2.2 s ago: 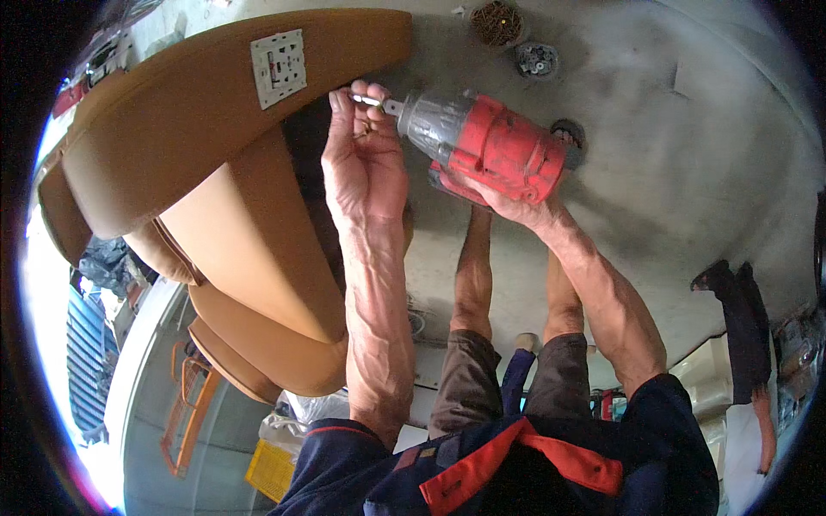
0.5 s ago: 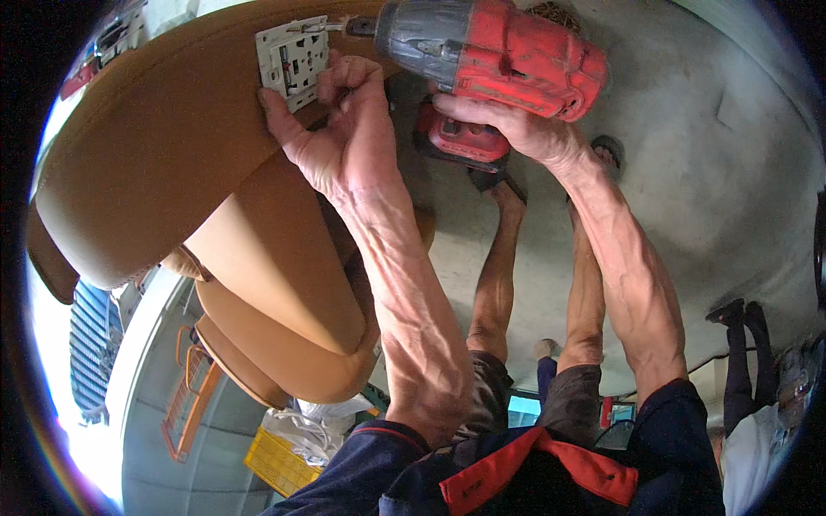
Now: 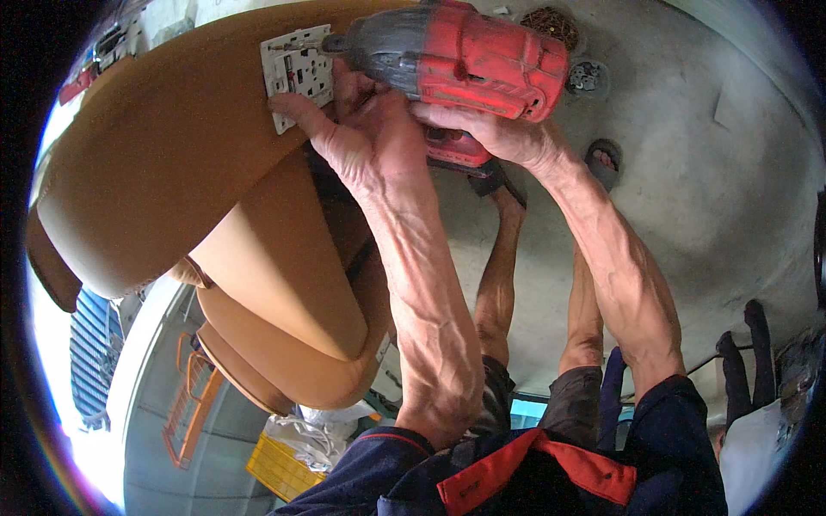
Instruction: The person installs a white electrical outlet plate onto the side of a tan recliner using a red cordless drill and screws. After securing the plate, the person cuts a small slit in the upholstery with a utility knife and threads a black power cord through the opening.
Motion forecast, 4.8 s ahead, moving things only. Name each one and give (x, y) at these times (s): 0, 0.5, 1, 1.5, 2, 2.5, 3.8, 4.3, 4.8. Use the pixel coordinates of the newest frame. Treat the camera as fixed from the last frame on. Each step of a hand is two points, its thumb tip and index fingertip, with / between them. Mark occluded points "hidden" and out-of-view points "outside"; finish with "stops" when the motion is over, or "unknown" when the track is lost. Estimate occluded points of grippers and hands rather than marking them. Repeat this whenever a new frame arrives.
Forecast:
red cordless drill: (454, 62) (441, 59) (438, 63) (435, 57) (415, 48) (499, 104) (505, 177) (455, 140) (450, 141)
small brass screw: hidden hidden hidden hidden hidden hidden (365, 146) (298, 119) (288, 120)
left hand: (270, 100)/(318, 57) (270, 103)/(319, 56) (267, 109)/(322, 66) (262, 109)/(317, 58) (257, 105)/(308, 58) (360, 140)/(359, 103) (341, 146)/(344, 129) (293, 139)/(303, 107) (284, 143)/(294, 111)
right hand: (423, 124)/(403, 104) (413, 111)/(407, 69) (402, 119)/(396, 81) (400, 114)/(394, 69) (393, 109)/(390, 63) (464, 147)/(459, 117) (480, 215)/(461, 188) (439, 191)/(429, 146) (440, 200)/(425, 144)

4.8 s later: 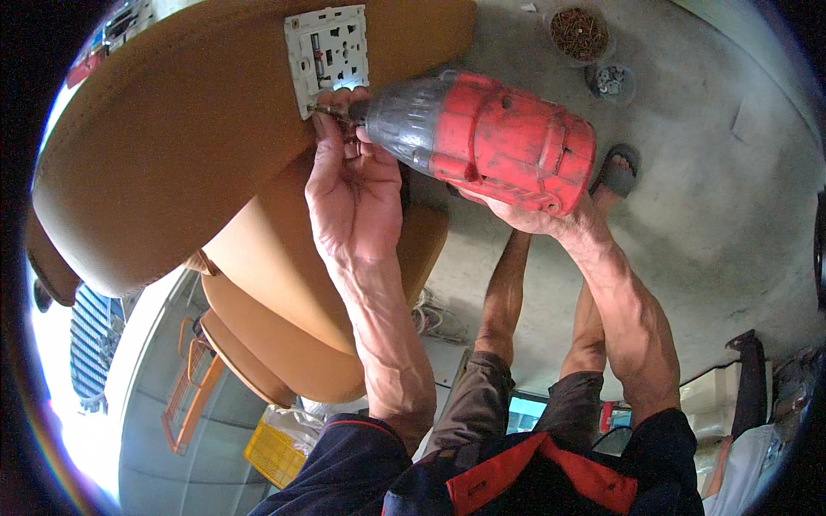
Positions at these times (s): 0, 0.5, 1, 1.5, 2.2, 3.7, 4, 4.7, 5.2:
red cordless drill: (480, 139) (473, 140) (481, 155) (552, 186) (550, 187) (502, 124) (496, 115) (490, 117) (488, 115)
small brass screw: hidden hidden hidden (388, 117) (403, 142) (363, 81) stops
left hand: (305, 132)/(318, 98) (308, 139)/(316, 99) (325, 142)/(330, 112) (364, 139)/(372, 114) (373, 139)/(392, 132) (357, 96)/(367, 77) (354, 94)/(364, 79) stops
right hand: (465, 200)/(455, 142) (456, 203)/(446, 146) (480, 192)/(479, 143) (527, 223)/(537, 168) (530, 210)/(525, 178) (471, 159)/(469, 130) (468, 152)/(461, 127) (466, 155)/(465, 129) (471, 148)/(469, 122)

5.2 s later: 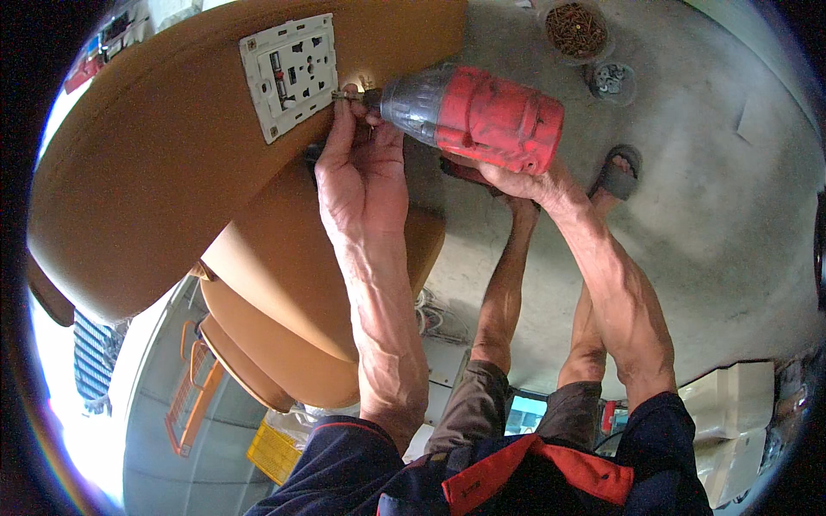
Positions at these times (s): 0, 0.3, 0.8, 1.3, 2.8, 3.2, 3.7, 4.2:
red cordless drill: (475, 119) (470, 112) (528, 116) (560, 155) (590, 173) (588, 179) (591, 171) (584, 165)
left hand: (332, 107)/(343, 91) (330, 99)/(341, 89) (360, 111)/(360, 85) (373, 98)/(380, 85) (418, 95)/(427, 76) (452, 72)/(452, 56) (431, 70)/(438, 52) (425, 80)/(435, 51)
right hand: (458, 154)/(455, 127) (456, 147)/(452, 120) (497, 153)/(505, 112) (536, 181)/(528, 158) (545, 203)/(556, 172) (550, 209)/(568, 169) (547, 199)/(564, 169) (540, 196)/(557, 159)

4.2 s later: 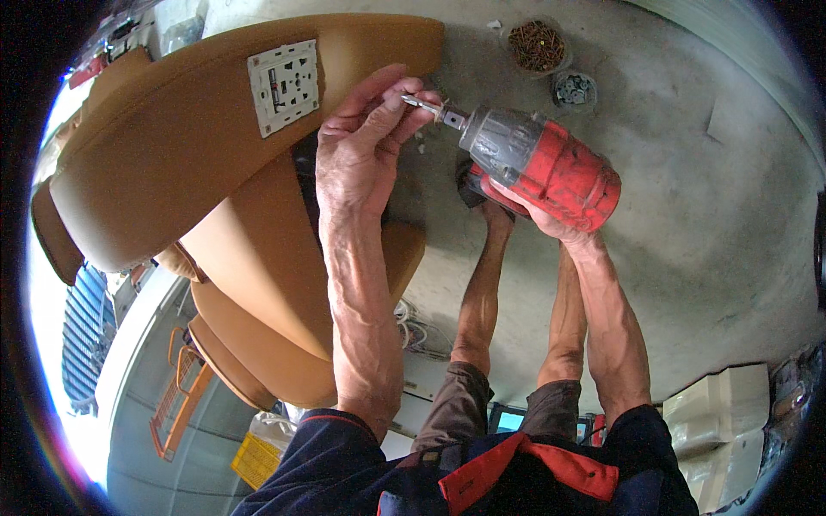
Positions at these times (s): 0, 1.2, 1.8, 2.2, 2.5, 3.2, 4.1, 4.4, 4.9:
red cordless drill: (542, 168) (485, 113) (461, 75) (458, 66) (457, 65) (442, 58) (586, 298) (581, 397) (416, 489)
small brass screw: (400, 95) (348, 64) (325, 45) (324, 44) (325, 45) (320, 45) hidden hidden hidden
left hand: (389, 95)/(398, 71) (335, 72)/(346, 59) (320, 57)/(330, 41) (319, 56)/(328, 39) (324, 59)/(328, 42) (361, 126)/(353, 99) (386, 366)/(389, 361) (324, 425)/(334, 422) (329, 444)/(324, 432)
right hand: (502, 198)/(517, 163) (455, 146)/(450, 121) (418, 113)/(426, 87) (424, 105)/(419, 76) (414, 104)/(424, 77) (412, 93)/(411, 67) (538, 323)/(536, 290) (547, 408)/(545, 381) (440, 472)/(428, 457)

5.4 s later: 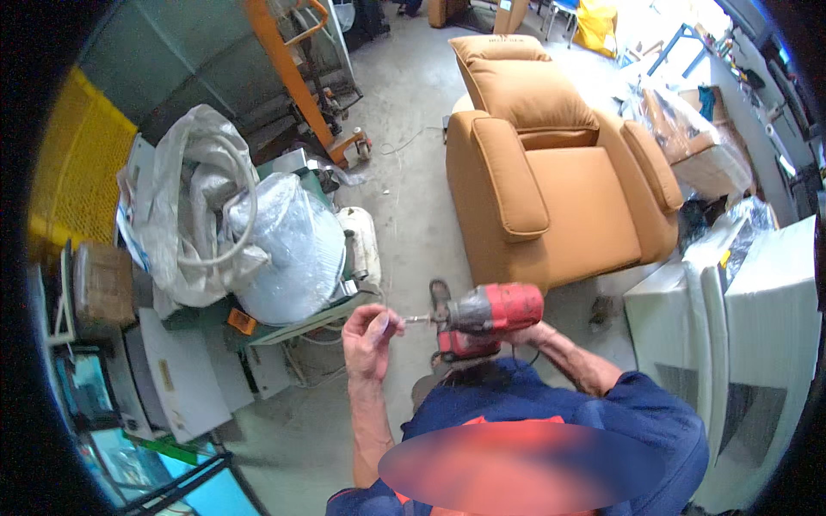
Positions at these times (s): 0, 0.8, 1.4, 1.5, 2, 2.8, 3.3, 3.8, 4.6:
red cordless drill: (493, 312) (383, 69) (374, 12) outside outside outside (558, 20) (568, 49) (557, 74)
left hand: (383, 314)/(384, 310) (322, 46)/(330, 51) outside outside outside outside (585, 19)/(582, 19) (582, 62)/(582, 61) (562, 88)/(563, 87)
right hand: (471, 339)/(472, 317) (365, 82)/(369, 75) (366, 17)/(370, 14) (369, 2)/outside outside outside (565, 14)/(562, 15) (579, 51)/(577, 53) (566, 76)/(567, 77)

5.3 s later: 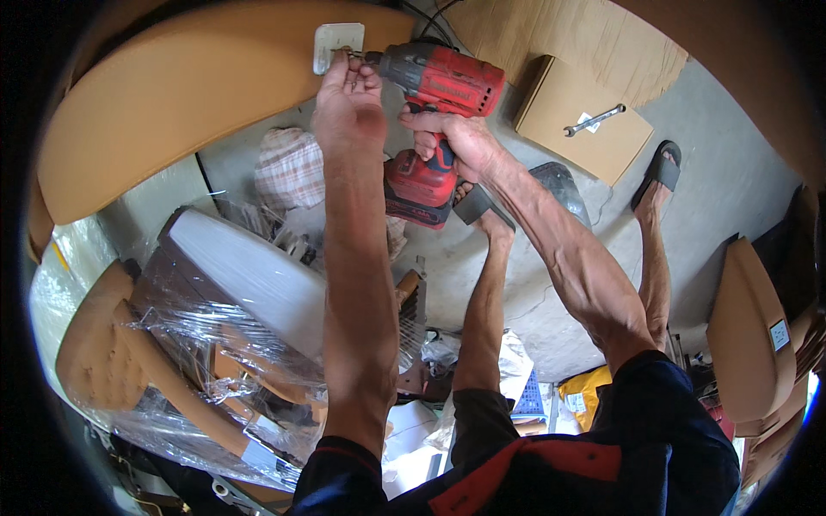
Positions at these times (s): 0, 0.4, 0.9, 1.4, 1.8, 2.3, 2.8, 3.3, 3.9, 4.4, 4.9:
red cordless drill: (441, 88) (434, 79) (426, 73) (424, 70) (420, 71) (420, 69) (415, 71) (474, 115) (450, 83) (441, 73) (439, 70)
small brass screw: (339, 52) (324, 48) (324, 49) (323, 47) (322, 49) (319, 46) (318, 48) hidden hidden hidden hidden
small brass screw: hidden hidden hidden hidden (320, 181) (309, 178) (330, 126) (355, 77) (371, 41) (359, 42) (363, 42)
left hand: (337, 52)/(342, 53) (324, 54)/(331, 49) (327, 77)/(328, 60) (323, 168)/(314, 147) (317, 180)/(303, 153) (308, 175)/(295, 157) (313, 159)/(310, 145) (344, 81)/(348, 73) (364, 44)/(370, 44) (360, 43)/(362, 40) (361, 42)/(363, 37)
right hand: (405, 120)/(406, 114) (401, 113)/(410, 111) (396, 113)/(406, 112) (392, 108)/(402, 106) (388, 105)/(399, 110) (394, 107)/(406, 103) (392, 106)/(390, 74) (435, 145)/(438, 125) (419, 105)/(430, 116) (415, 95)/(432, 107) (416, 93)/(433, 105)

